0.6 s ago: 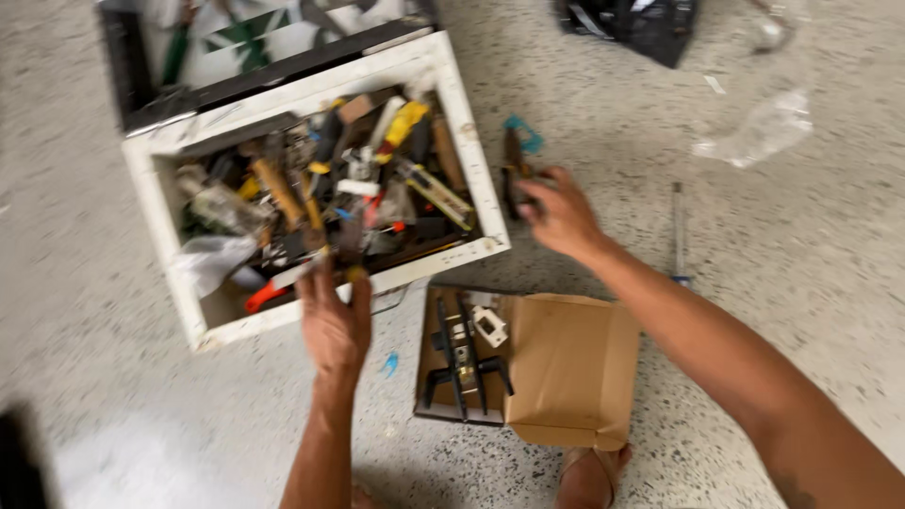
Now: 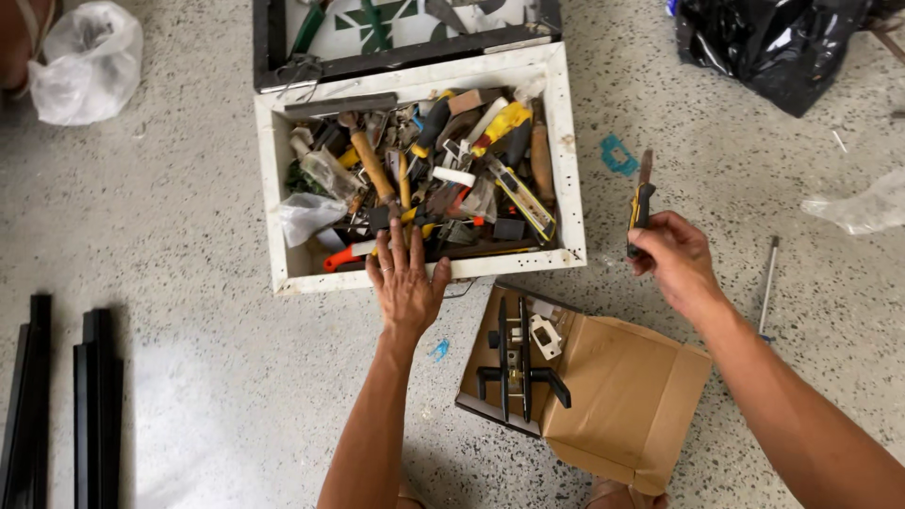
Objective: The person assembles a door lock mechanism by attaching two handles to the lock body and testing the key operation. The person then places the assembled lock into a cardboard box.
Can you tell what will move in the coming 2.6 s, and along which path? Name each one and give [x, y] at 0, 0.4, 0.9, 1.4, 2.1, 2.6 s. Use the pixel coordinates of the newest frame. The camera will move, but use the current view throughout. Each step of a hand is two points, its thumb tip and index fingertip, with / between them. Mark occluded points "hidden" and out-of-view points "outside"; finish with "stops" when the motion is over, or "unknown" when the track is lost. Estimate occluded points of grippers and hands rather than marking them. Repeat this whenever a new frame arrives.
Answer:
pliers with black and yellow handles: [641, 206] [458, 221] stops
blue-handled screwdriver: [766, 304] [766, 304] [777, 325] [523, 188] [519, 216] [519, 216]
left hand: [454, 245]/[414, 207] [457, 244]/[399, 204] [455, 242]/[406, 204] [465, 256]/[419, 214] [496, 310]/[454, 267] [444, 372]/[403, 320]
right hand: [616, 213]/[619, 210] [664, 263]/[708, 225] [762, 283]/[789, 266] [552, 221]/[558, 184] [525, 286]/[546, 230] [514, 343]/[535, 289]

